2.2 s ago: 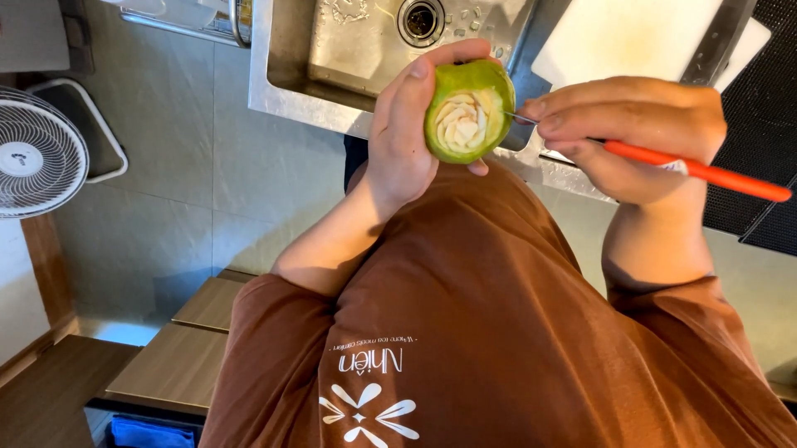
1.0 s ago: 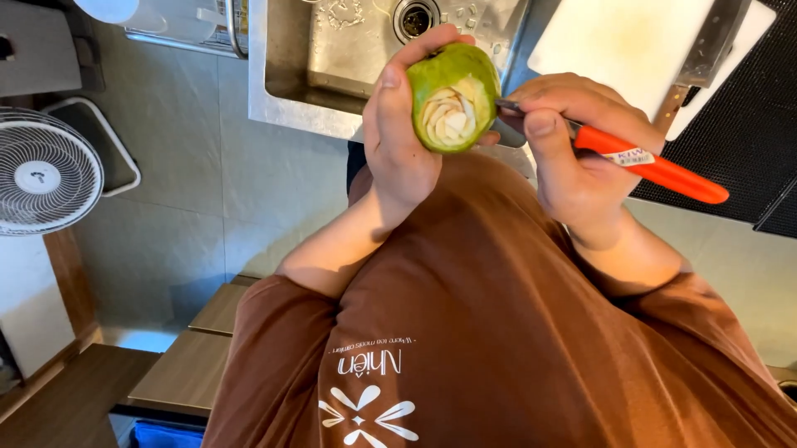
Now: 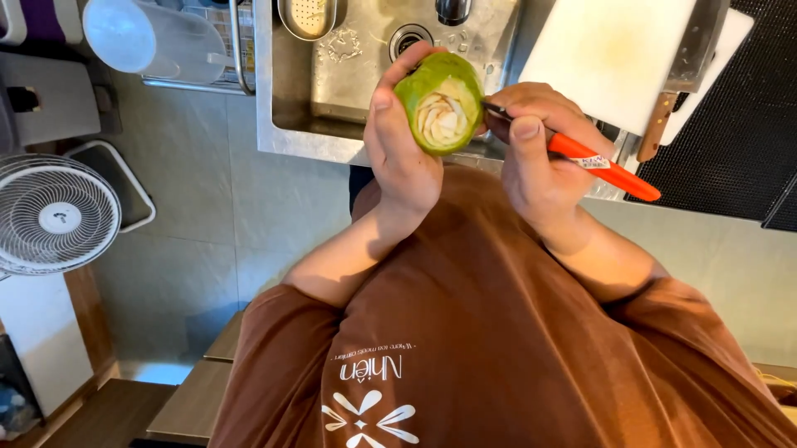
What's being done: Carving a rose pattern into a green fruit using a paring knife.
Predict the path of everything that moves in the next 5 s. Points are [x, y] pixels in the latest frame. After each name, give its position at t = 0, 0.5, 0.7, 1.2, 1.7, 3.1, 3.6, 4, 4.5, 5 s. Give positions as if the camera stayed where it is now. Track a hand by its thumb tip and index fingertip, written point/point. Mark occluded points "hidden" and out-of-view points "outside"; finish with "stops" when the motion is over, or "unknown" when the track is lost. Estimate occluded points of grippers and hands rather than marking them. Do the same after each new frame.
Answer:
green fruit with carved rose: [440, 103] [452, 101] [457, 97] [462, 100] [467, 96] [466, 85] [436, 92] [428, 98] [427, 98] [428, 113]
orange-handled paring knife: [572, 148] [577, 122] [573, 116] [611, 134] [630, 130] [590, 186] [502, 232] [458, 228] [463, 229] [469, 243]
left hand: [378, 96]/[424, 58] [394, 90]/[437, 55] [402, 87]/[439, 53] [398, 86]/[448, 47] [401, 57]/[482, 37] [406, 32]/[467, 32] [392, 37]/[456, 48] [368, 21]/[457, 53] [363, 17]/[458, 56] [384, 15]/[480, 84]
right hand: [526, 127]/[517, 111] [545, 114]/[527, 97] [547, 112]/[527, 100] [559, 86]/[563, 74] [578, 88]/[576, 73] [563, 162]/[576, 128] [475, 187]/[492, 173] [425, 175]/[439, 175] [437, 178]/[441, 169] [451, 208]/[439, 189]

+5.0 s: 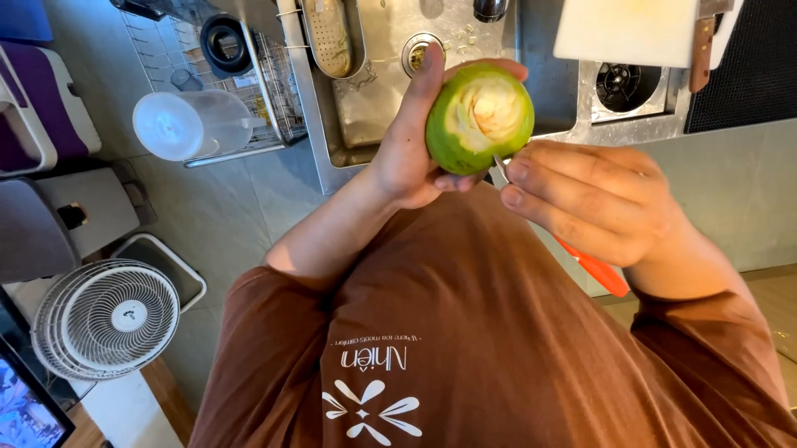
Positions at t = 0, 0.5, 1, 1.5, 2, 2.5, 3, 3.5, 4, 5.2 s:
green fruit with carved rose: [479, 118] [478, 135] [480, 149] [475, 171] [472, 189] [477, 114] [458, 96] [464, 104] [435, 83] [467, 121]
orange-handled paring knife: [558, 229] [582, 240] [607, 244] [625, 254] [636, 268] [605, 211] [592, 199] [557, 206] [592, 182] [619, 192]
left hand: [419, 46]/[521, 74] [430, 56]/[522, 111] [442, 58]/[531, 137] [470, 81]/[545, 159] [477, 98]/[553, 178] [424, 93]/[473, 29] [409, 101]/[431, 18] [435, 132]/[431, 28] [359, 60]/[426, 30] [405, 80]/[470, 70]
right hand: [529, 200]/[512, 186] [538, 204]/[523, 193] [555, 220]/[534, 202] [560, 228]/[540, 219] [571, 233]/[542, 226] [554, 179]/[557, 168] [555, 148]/[558, 141] [532, 148]/[533, 141] [557, 127]/[560, 119] [550, 157]/[563, 133]

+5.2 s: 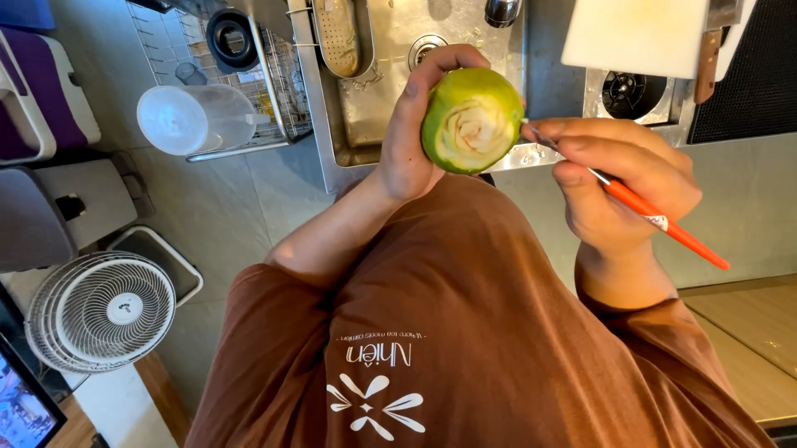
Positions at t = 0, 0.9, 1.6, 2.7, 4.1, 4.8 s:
green fruit with carved rose: [472, 121] [473, 128] [470, 125] [469, 113] [470, 116] [475, 102]
orange-handled paring knife: [623, 194] [653, 193] [635, 193] [629, 194] [631, 206] [615, 214]
left hand: [411, 78]/[476, 71] [412, 60]/[509, 90] [423, 73]/[486, 82] [401, 93]/[471, 63] [404, 121]/[456, 72] [409, 88]/[461, 54]
right hand: [555, 158]/[567, 134] [553, 144]/[562, 141] [539, 142]/[549, 141] [566, 136]/[559, 129] [584, 151]/[568, 141] [566, 140]/[568, 128]

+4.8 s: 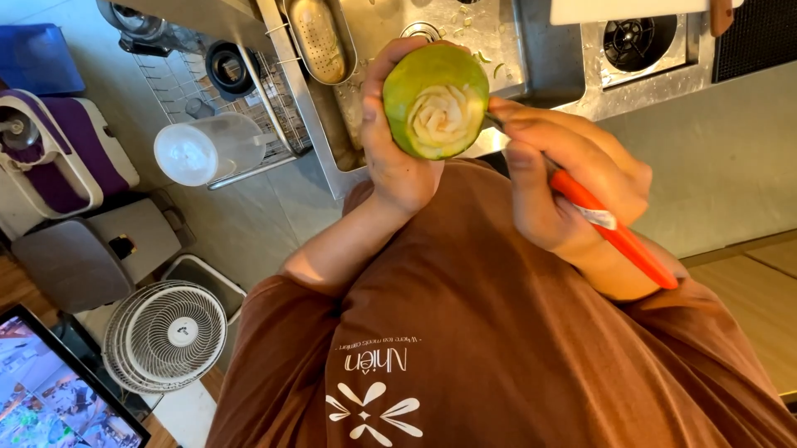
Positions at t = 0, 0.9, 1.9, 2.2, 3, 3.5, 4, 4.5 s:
green fruit with carved rose: [436, 101] [429, 94] [448, 83] [457, 98] [458, 95] stops
orange-handled paring knife: [580, 199] [566, 191] [599, 167] [590, 182] [608, 162] [601, 161] [590, 173] [581, 173]
left hand: [365, 102]/[415, 56] [351, 95]/[408, 50] [390, 99]/[430, 18] [407, 82]/[449, 50] [402, 66]/[451, 40] [397, 72]/[444, 42] [400, 79]/[439, 53] [399, 82]/[434, 46]
right hand: [517, 130]/[518, 117] [502, 129]/[507, 116] [532, 97]/[527, 91] [514, 120]/[515, 112] [527, 101]/[526, 96] [526, 99]/[523, 95] [526, 102]/[522, 101] [514, 103]/[515, 100]

